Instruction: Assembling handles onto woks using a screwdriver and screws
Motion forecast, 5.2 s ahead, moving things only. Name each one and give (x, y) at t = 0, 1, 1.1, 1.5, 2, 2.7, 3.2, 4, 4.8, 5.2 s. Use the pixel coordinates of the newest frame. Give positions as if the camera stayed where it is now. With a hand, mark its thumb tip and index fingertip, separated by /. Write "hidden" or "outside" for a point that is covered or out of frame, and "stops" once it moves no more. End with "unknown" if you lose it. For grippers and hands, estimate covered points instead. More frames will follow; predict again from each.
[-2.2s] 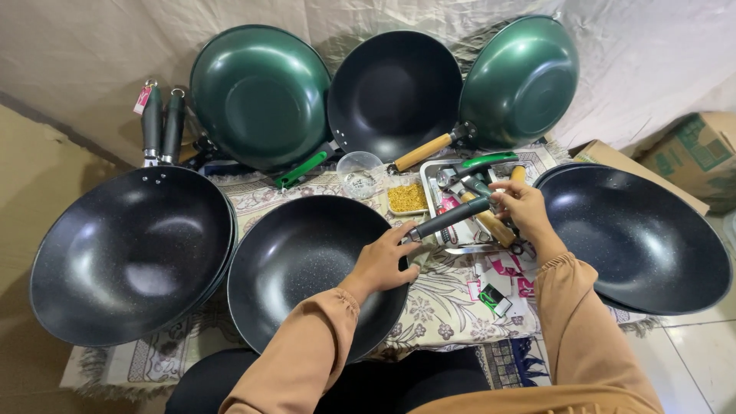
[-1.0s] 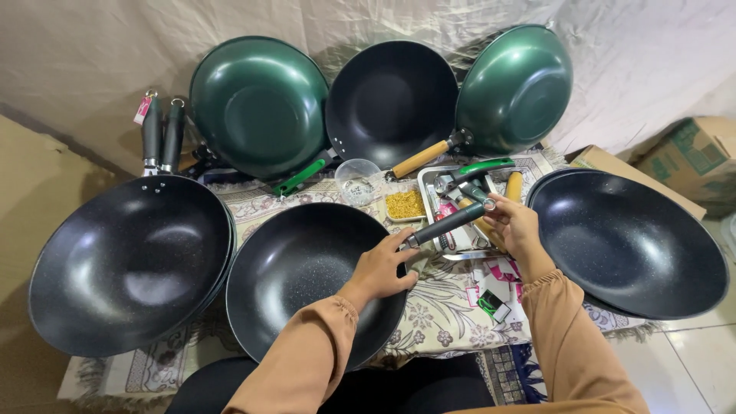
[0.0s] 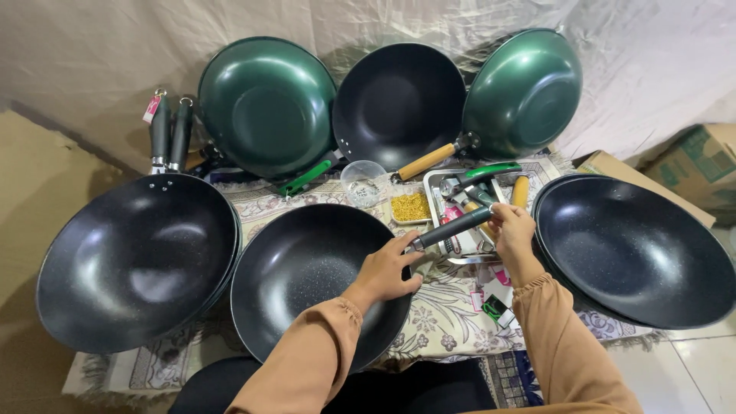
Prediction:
right hand: (493, 204)/(501, 205) (501, 206)/(498, 194) (502, 206)/(497, 194) (503, 205)/(497, 193) (502, 203)/(497, 198) (507, 199)/(499, 212) (498, 202)/(499, 214) (504, 204)/(498, 199) (505, 201)/(494, 196) (499, 198)/(495, 197)

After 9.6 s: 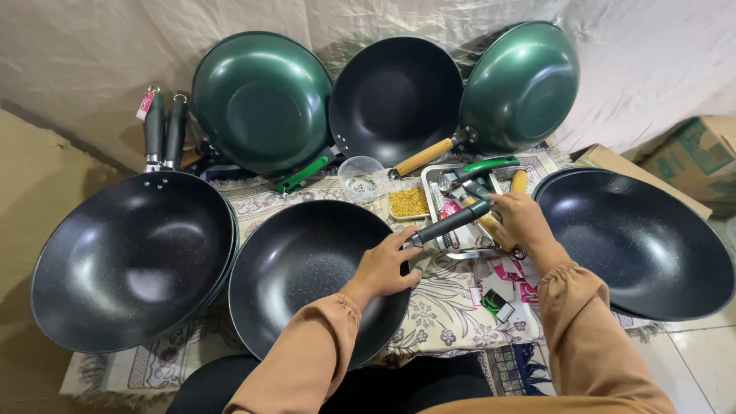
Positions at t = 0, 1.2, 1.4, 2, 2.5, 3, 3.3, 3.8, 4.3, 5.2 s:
right hand: (498, 206)/(488, 198) (488, 197)/(491, 191) (494, 195)/(495, 193) (496, 201)/(494, 193) (492, 198)/(493, 191) (492, 191)/(493, 191) (500, 212)/(493, 189) (492, 209)/(482, 195) stops

